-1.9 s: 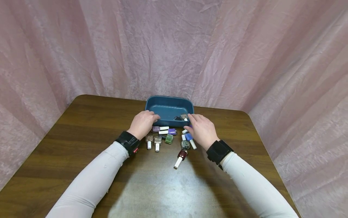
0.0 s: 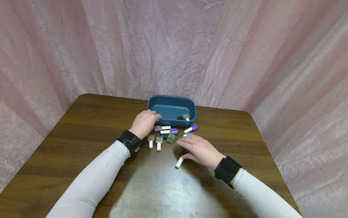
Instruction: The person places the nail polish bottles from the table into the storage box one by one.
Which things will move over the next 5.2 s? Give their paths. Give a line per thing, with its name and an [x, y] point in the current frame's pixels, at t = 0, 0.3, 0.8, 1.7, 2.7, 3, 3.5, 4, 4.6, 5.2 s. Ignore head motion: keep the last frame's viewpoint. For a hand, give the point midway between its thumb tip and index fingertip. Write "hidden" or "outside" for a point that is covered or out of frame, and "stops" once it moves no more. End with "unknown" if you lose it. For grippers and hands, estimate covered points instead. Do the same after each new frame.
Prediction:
dark red nail polish bottle with white cap: [181, 159] [181, 159] [181, 159] [181, 159] [181, 159] [181, 160] [179, 154] [180, 142] [181, 130] [185, 120]
right hand: [178, 150] [177, 153] [176, 156] [178, 158] [179, 158] [179, 158] [177, 153] [179, 141] [181, 130] [184, 120]

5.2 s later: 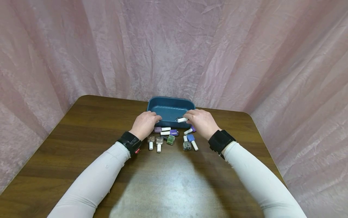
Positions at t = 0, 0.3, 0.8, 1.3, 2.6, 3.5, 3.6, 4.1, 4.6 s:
dark red nail polish bottle with white cap: [184, 120] [184, 115] [182, 112] [181, 111] [182, 116] stops

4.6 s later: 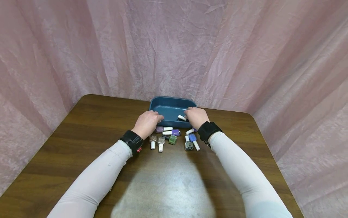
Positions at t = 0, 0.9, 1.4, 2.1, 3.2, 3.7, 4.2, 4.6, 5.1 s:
right hand: [184, 117] [183, 117] [185, 120] [185, 124] [188, 137] [188, 141] [191, 143] [193, 145] [195, 146]

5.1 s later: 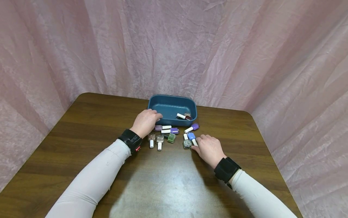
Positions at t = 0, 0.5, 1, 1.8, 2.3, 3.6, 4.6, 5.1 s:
blue nail polish bottle with white cap: [193, 139] [193, 139] [194, 139] [194, 139] [192, 132] [188, 115] [186, 110] [185, 110]
right hand: [194, 145] [196, 145] [197, 143] [200, 142] [198, 136] [194, 119] [193, 116] [189, 116]

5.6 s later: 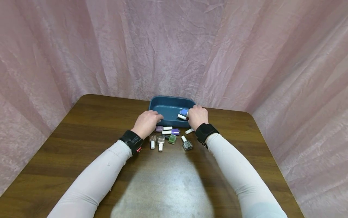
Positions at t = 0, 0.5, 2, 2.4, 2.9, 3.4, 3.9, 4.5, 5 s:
right hand: [189, 117] [188, 118] [189, 116] [187, 114] [187, 119] [186, 125] [185, 129] [185, 137] [185, 143]

